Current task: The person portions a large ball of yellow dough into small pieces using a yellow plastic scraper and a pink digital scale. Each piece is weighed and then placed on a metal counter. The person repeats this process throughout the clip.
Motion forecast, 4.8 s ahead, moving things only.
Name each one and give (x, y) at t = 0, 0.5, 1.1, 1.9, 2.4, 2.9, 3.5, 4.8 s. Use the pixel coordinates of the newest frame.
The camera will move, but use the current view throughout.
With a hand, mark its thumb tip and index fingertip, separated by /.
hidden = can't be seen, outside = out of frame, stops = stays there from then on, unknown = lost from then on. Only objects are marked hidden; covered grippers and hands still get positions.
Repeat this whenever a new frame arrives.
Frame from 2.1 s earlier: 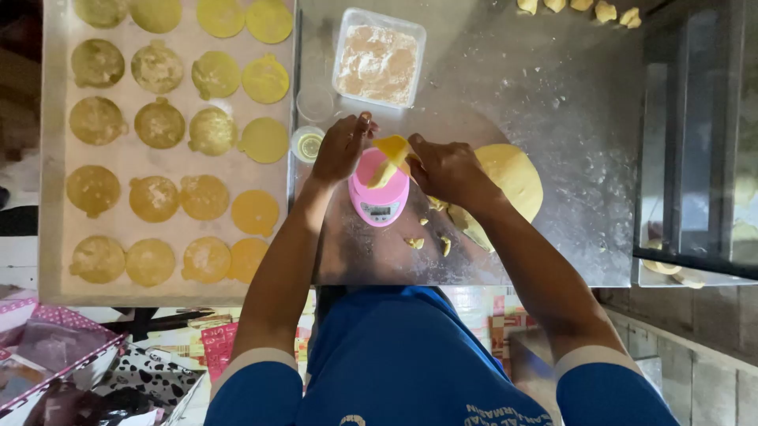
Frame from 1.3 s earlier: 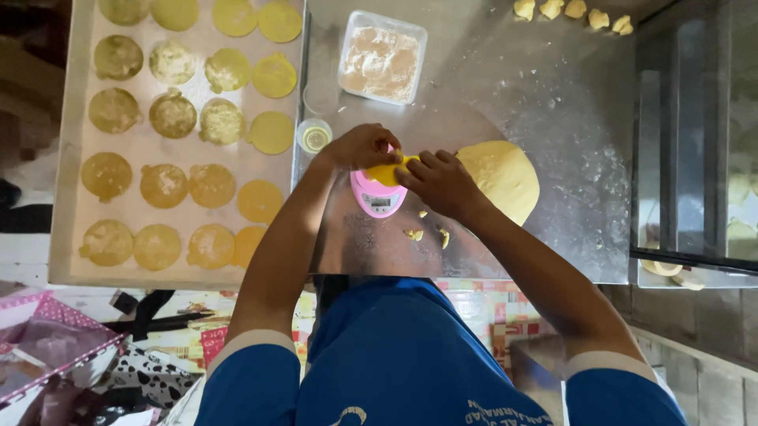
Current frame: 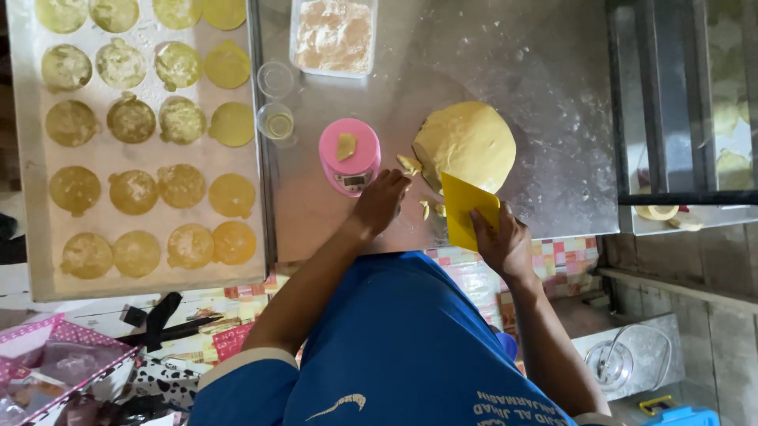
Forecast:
yellow plastic scraper: (468, 211) (468, 212) (462, 211) (465, 214) (464, 213) (465, 207) (567, 249) (442, 154)
small yellow dough piece: (346, 146) (346, 146) (350, 144) (350, 140) (350, 140) (361, 137) outside hidden
left hand: (399, 194)/(410, 187) (325, 145)/(321, 129) (351, 160)/(355, 126) (350, 140)/(350, 128) (338, 139)/(337, 131) (358, 141)/(361, 136) outside (410, 170)/(411, 158)
right hand: (469, 214)/(492, 212) (466, 215)/(489, 216) (461, 213)/(481, 216) (468, 217)/(488, 220) (464, 216)/(484, 221) (472, 214)/(494, 205) (576, 252)/(598, 249) (450, 148)/(465, 127)

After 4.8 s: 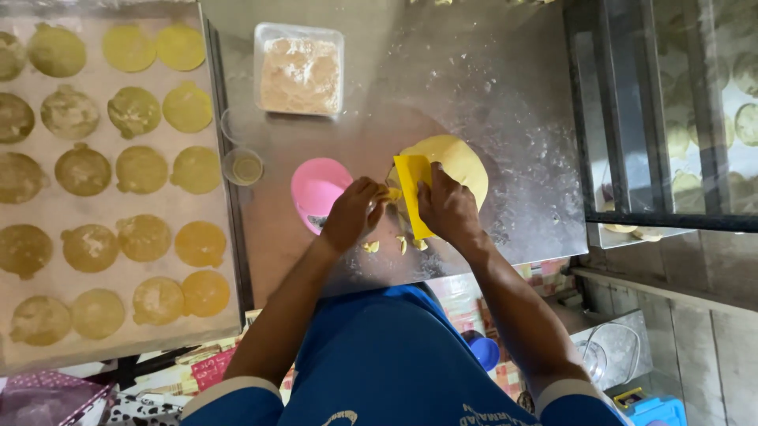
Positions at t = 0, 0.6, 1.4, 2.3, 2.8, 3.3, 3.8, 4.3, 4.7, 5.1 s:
yellow plastic scraper: (413, 193) (396, 182) (442, 215) (349, 191) (300, 169) (414, 216) (411, 230) (341, 197) (323, 185) (317, 181)
small yellow dough piece: (393, 194) (370, 193) (336, 192) (323, 185) stops
left hand: (383, 207)/(383, 195) (380, 197)/(393, 183) (337, 196)/(335, 194) (328, 199)/(317, 183) (317, 195)/(313, 193) (356, 244)/(357, 240) (346, 244)/(343, 225) (319, 193)/(315, 177) (319, 190)/(318, 189) (314, 197)/(313, 192)
right hand: (421, 188)/(434, 166) (398, 188)/(406, 158) (452, 218)/(473, 200) (357, 191)/(363, 170) (320, 185)/(313, 162) (410, 211)/(433, 191) (410, 227)/(431, 207) (341, 190)/(355, 165) (329, 185)/(331, 162) (322, 180)/(327, 154)

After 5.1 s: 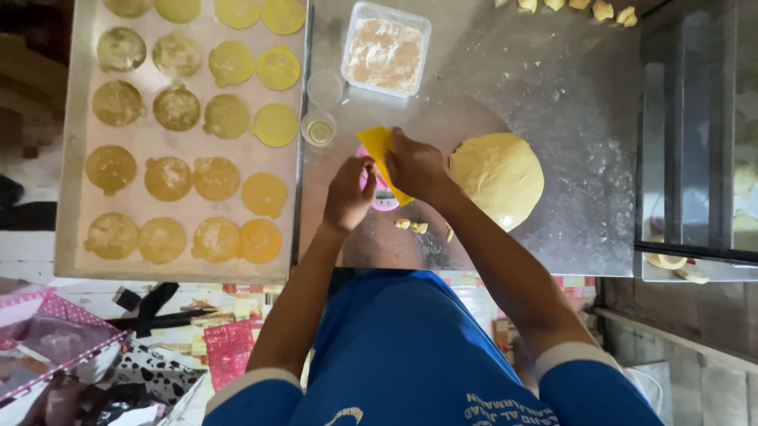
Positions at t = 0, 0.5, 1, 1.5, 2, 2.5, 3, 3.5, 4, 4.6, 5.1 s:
yellow plastic scraper: (380, 156) (478, 225) (458, 213) (381, 161) (422, 180) (473, 237) (472, 244) (478, 248) (481, 251) (478, 245) (497, 247)
small yellow dough piece: (387, 160) (387, 160) (387, 160) (387, 160) (387, 160) (387, 160) (399, 165) (391, 168) (387, 168) (387, 168) (424, 161)
left hand: (373, 171)/(374, 166) (407, 227)/(412, 221) (401, 222)/(403, 204) (377, 170)/(370, 168) (391, 204)/(394, 196) (390, 223)/(391, 211) (396, 167)/(400, 160) (386, 173)/(390, 162) (369, 174)/(367, 158) (392, 190)/(393, 181) (420, 162)/(422, 156)
right hand: (386, 156)/(396, 131) (479, 222)/(509, 208) (457, 215)/(478, 199) (400, 166)/(401, 160) (430, 177)/(435, 167) (477, 234)/(497, 220) (474, 243)/(493, 229) (482, 246)/(505, 230) (484, 246)/(507, 232) (479, 239)/(501, 225) (500, 246)/(524, 234)

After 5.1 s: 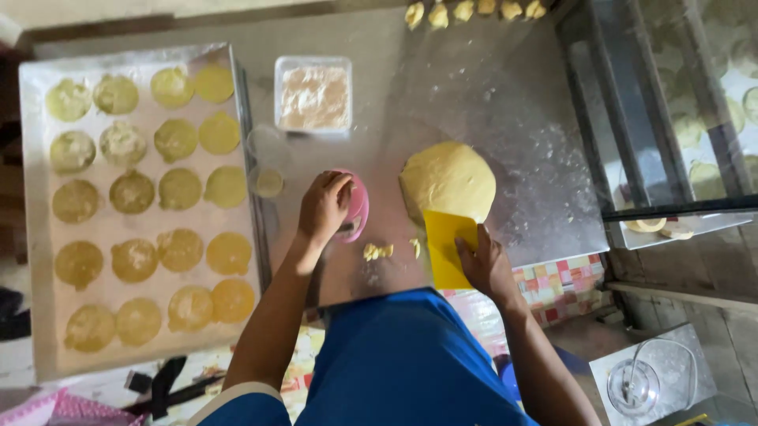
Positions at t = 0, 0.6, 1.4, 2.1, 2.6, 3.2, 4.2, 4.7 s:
yellow plastic scraper: (450, 247) (566, 232) (414, 190) (371, 181) (400, 204) (411, 192) (358, 198) (322, 193)
small yellow dough piece: (349, 185) (410, 10) (397, 20) (379, 36) stops
small yellow dough piece: hidden hidden hidden hidden (395, 219) (356, 217) (332, 191) (332, 191)
left hand: (352, 185)/(352, 179) (401, 15)/(405, 9) (396, 213)/(394, 195) (393, 228)/(391, 219) (397, 233)/(394, 216) (355, 227)/(350, 220) (330, 207)/(317, 196) (328, 202)/(321, 199)
right hand: (453, 245)/(472, 229) (581, 219)/(577, 220) (421, 192)/(422, 174) (384, 195)/(380, 175) (404, 205)/(412, 179) (413, 187)/(431, 167) (359, 197)/(367, 167) (336, 199)/(332, 180)

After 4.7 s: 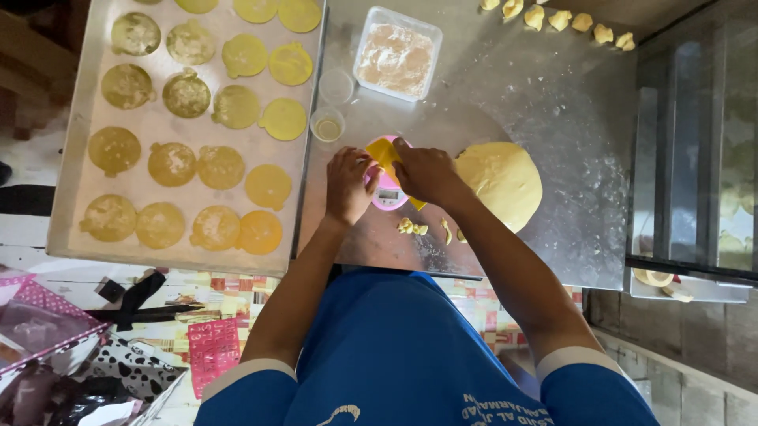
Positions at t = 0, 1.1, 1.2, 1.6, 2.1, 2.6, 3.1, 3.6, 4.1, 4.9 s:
yellow plastic scraper: (384, 157) (437, 185) (431, 182) (400, 170) (399, 173) (454, 209) (456, 213) (466, 219) stops
left hand: (380, 169)/(375, 164) (373, 188)/(375, 180) (372, 175)/(372, 165) (377, 166)/(376, 161) (379, 181)/(382, 180) (415, 233)/(416, 215) (399, 172)/(391, 151) (393, 160)/(396, 152) (390, 169)/(387, 157) (389, 173)/(389, 157)
right hand: (396, 167)/(397, 148) (437, 185)/(457, 159) (433, 180)/(450, 157) (402, 167)/(417, 142) (403, 170)/(416, 147) (450, 205)/(475, 186) (453, 210)/(477, 192) (463, 213)/(487, 197) stops

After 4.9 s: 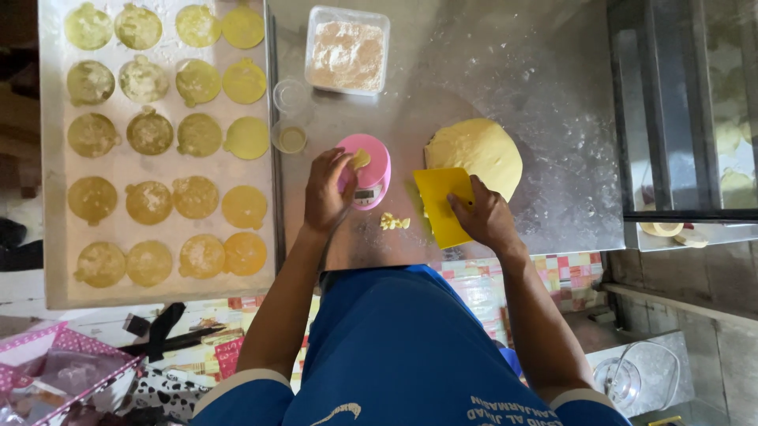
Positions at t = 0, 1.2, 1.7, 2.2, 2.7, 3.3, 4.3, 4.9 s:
yellow plastic scraper: (444, 206) (556, 196) (536, 196) (526, 199) (466, 186) (427, 176) (449, 206) (466, 176)
small yellow dough piece: (360, 160) outside outside outside hidden hidden hidden hidden
small yellow dough piece: hidden hidden hidden hidden hidden hidden (424, 197) (382, 167)
left hand: (356, 172)/(352, 157) outside (435, 182)/(437, 178) (422, 199)/(423, 196) (422, 201)/(430, 179) (431, 204)/(433, 197) (421, 200)/(422, 191) (378, 174)/(378, 166)
right hand: (443, 200)/(462, 183) (569, 193)/(582, 198) (536, 194)/(565, 179) (519, 192)/(554, 175) (473, 188)/(484, 171) (439, 183)/(440, 170) (451, 205)/(463, 185) (471, 174)/(494, 159)

